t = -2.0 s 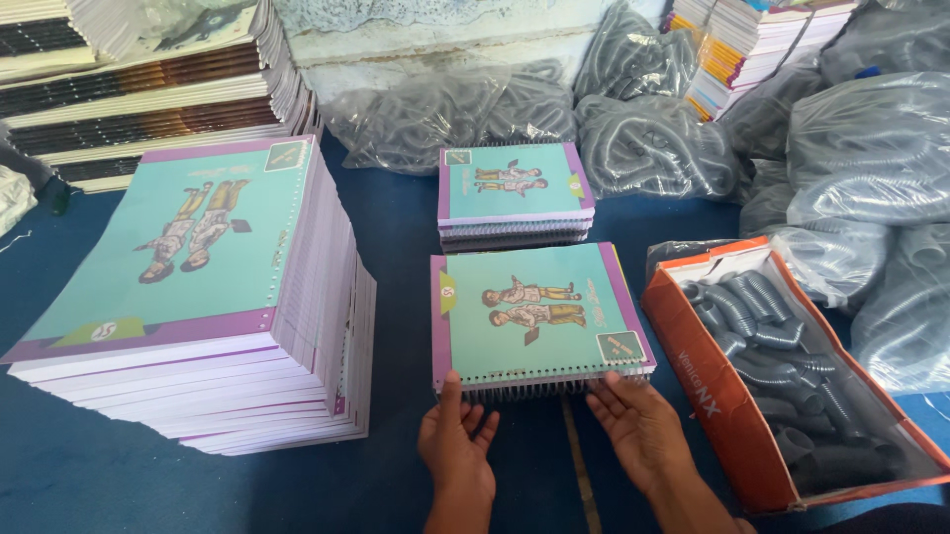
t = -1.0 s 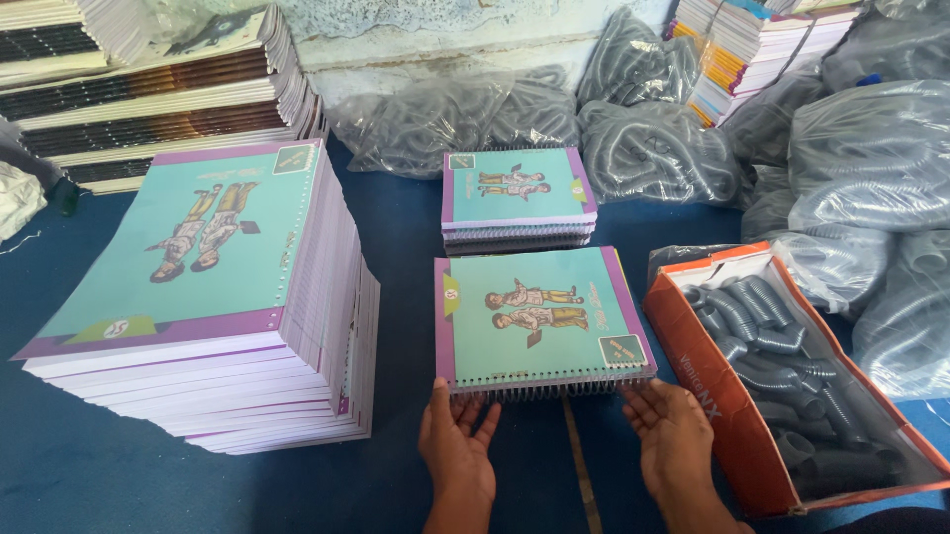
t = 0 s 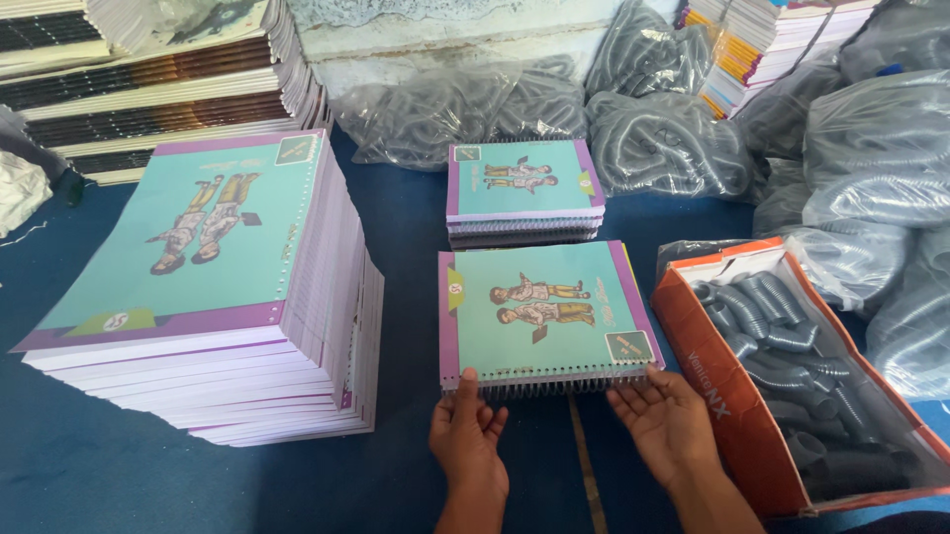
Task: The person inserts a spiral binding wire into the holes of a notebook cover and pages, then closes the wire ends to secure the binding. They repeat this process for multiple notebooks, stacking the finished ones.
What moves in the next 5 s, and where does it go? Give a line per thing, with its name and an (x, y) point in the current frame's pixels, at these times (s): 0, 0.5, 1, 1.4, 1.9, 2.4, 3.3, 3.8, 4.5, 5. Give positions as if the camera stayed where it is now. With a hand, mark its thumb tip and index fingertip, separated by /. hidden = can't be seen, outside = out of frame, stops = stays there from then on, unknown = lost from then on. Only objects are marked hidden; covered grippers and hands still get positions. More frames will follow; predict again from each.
teal and purple spiral notebook: (546, 311) (548, 312) (547, 312) (549, 313) (551, 311) (549, 311) (551, 313) (545, 315) (541, 323) (515, 401)
left hand: (469, 370)/(470, 389) (443, 384)/(453, 375) (441, 381)/(460, 376) (423, 380)/(468, 391) (418, 383)/(460, 385) (454, 382)/(467, 376) (520, 375)/(515, 383) (549, 407)/(559, 375) (534, 331)/(540, 294) (511, 390)/(517, 355)
right hand: (654, 361)/(637, 362) (660, 354)/(636, 368) (664, 348)/(633, 370) (659, 345)/(637, 384) (660, 350)/(637, 372) (628, 368)/(616, 365) (599, 366)/(587, 373) (656, 369)/(609, 389) (643, 349)/(707, 292) (617, 379)/(619, 358)

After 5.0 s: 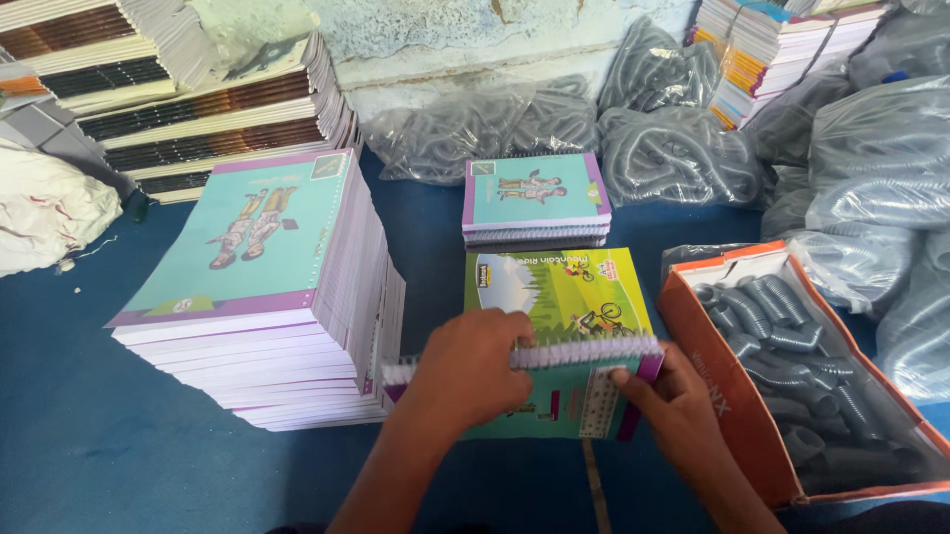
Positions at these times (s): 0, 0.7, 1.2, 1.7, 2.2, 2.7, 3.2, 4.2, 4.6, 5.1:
left hand: (516, 376)/(522, 345) (514, 368)/(518, 349) (574, 363)/(566, 333) (620, 371)/(616, 336) (620, 345)/(613, 335) (623, 348)/(629, 341) (627, 355)/(632, 341) (632, 356)/(632, 352) (633, 355)/(633, 343) (636, 352)/(638, 330)
right hand: (619, 372)/(622, 355) (644, 377)/(638, 360) (638, 381)/(636, 357) (635, 379)/(631, 360) (641, 370)/(628, 358) (637, 365)/(624, 358) (645, 363)/(629, 362) (644, 354)/(639, 368) (652, 351)/(646, 358) (654, 348)/(649, 353)

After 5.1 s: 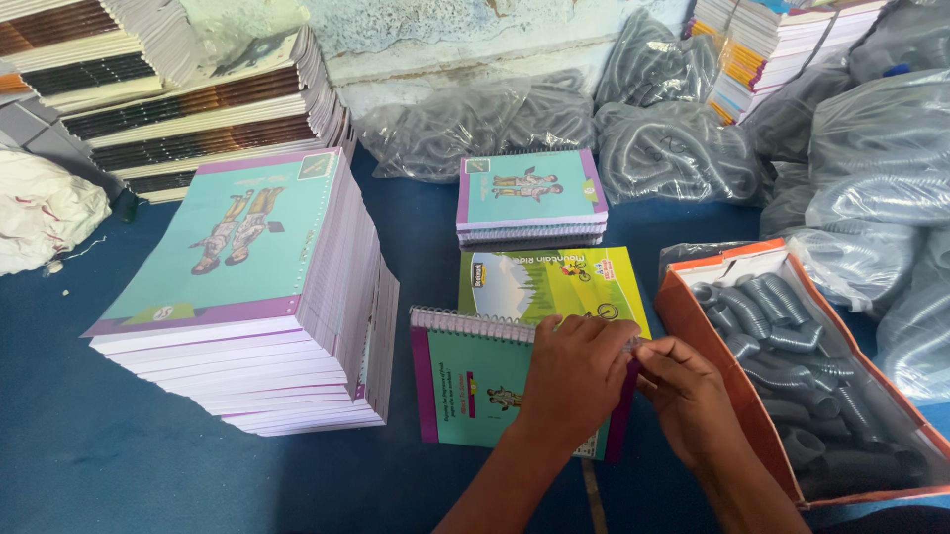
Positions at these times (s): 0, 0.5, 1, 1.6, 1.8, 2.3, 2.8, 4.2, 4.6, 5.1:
teal and purple spiral notebook: (522, 387) (523, 386) (521, 386) (520, 392) (520, 391) (512, 409) (537, 415) (525, 374) stops
left hand: (630, 353)/(631, 331) (625, 361)/(632, 352) (626, 372)/(637, 340) (626, 378)/(630, 348) (600, 381)/(612, 329) (559, 402)/(577, 383) (536, 418)/(536, 403) (469, 380)/(410, 341) (450, 350)/(391, 308) (620, 346)/(627, 312)
right hand: (649, 348)/(644, 353) (654, 348)/(645, 352) (656, 348)/(647, 350) (647, 352)/(640, 353) (659, 342)/(645, 334) (637, 352)/(622, 339) (591, 365)/(588, 332) (604, 366)/(614, 343) (601, 362)/(603, 348) (610, 367)/(607, 348)

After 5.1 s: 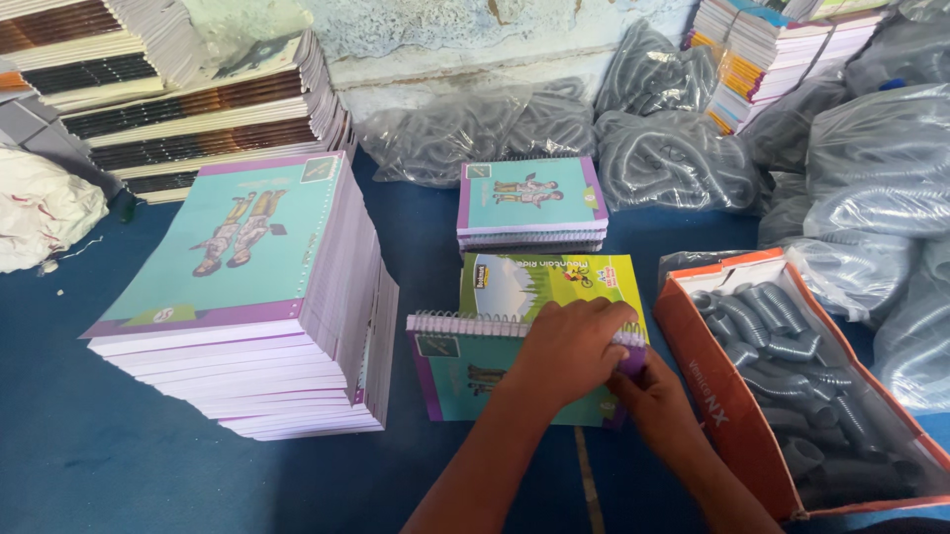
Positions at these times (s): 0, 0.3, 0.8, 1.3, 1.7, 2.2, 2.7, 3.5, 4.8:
left hand: (622, 352)/(629, 318) (621, 343)/(627, 315) (628, 339)/(631, 319) (631, 344)/(634, 326) (636, 341)/(633, 334) (641, 338)/(640, 333) (638, 349)/(641, 341) (629, 351)/(638, 328) (447, 365)/(415, 320)
right hand: (611, 373)/(608, 354) (645, 352)/(641, 331) (649, 347)/(635, 342) (647, 351)/(636, 346) (648, 346)/(638, 341) (655, 339)/(644, 338) (662, 335)/(648, 334) (660, 328)/(645, 334) (613, 351)/(610, 335)

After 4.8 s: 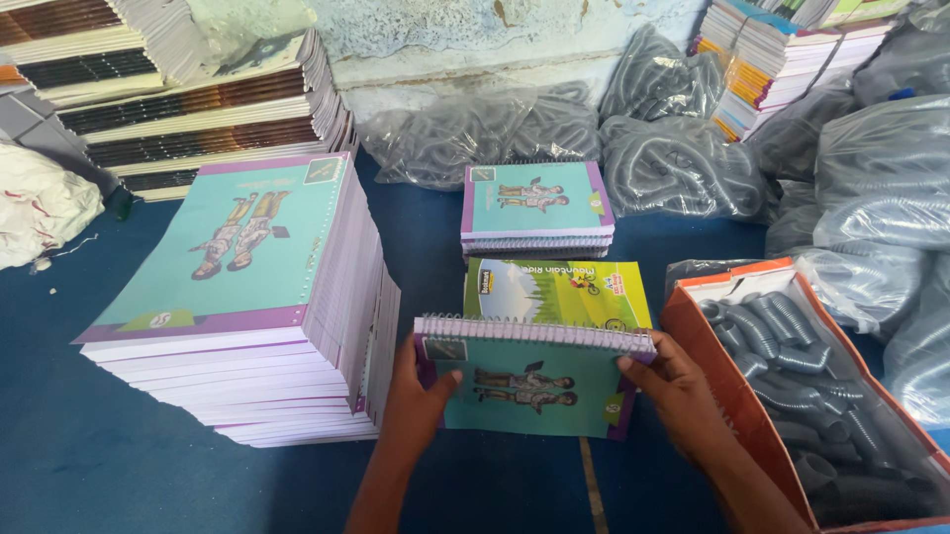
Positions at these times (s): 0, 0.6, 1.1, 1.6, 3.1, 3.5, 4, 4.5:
teal and purple spiral notebook: (531, 378) (557, 324) (571, 283) (571, 286) (559, 215) (574, 280) (566, 304) (570, 274)
left hand: (453, 372)/(421, 326) (463, 313)/(449, 298) (482, 277)/(468, 265) (489, 292)/(473, 273) (450, 321)/(522, 296) (534, 333)/(507, 307) (501, 336)/(490, 309) (489, 288)/(488, 263)
right hand: (622, 361)/(619, 344) (655, 292)/(657, 274) (645, 279)/(654, 266) (651, 260)/(667, 212) (615, 180)/(613, 184) (625, 284)/(621, 279) (677, 297)/(641, 303) (668, 258)/(650, 281)

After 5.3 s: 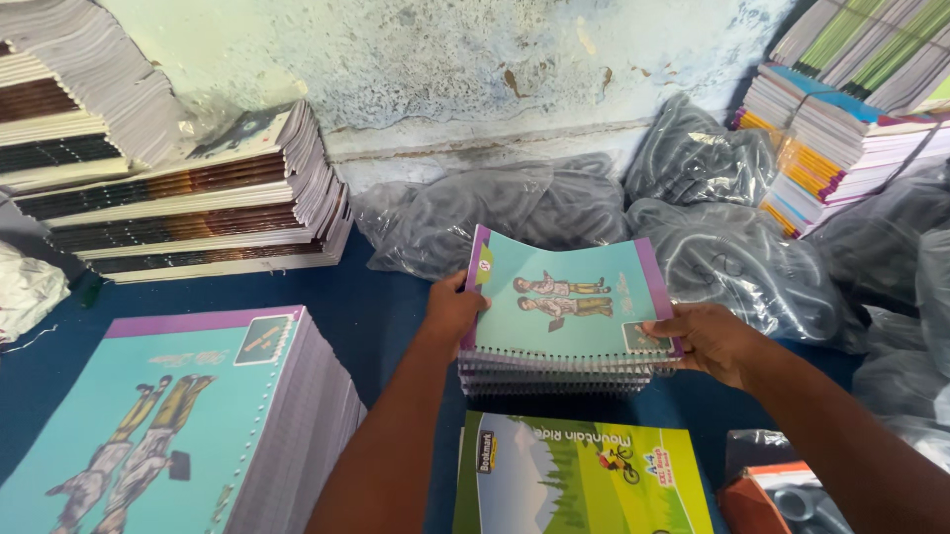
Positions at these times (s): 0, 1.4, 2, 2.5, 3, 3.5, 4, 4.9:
teal and purple spiral notebook: (567, 300) (553, 297) (556, 298) (550, 297) (539, 304) (557, 310) stops
left hand: (488, 302)/(488, 274) (471, 298)/(474, 288) (480, 298)/(482, 307) (474, 303)/(440, 290) (495, 394)/(467, 350) outside/(529, 519) outside outside
right hand: (648, 323)/(639, 323) (629, 329)/(636, 319) (625, 328)/(627, 331) (621, 332)/(668, 313) (627, 373)/(640, 335) (618, 502)/(622, 466) (610, 502)/(619, 463) (446, 419)/(443, 406)

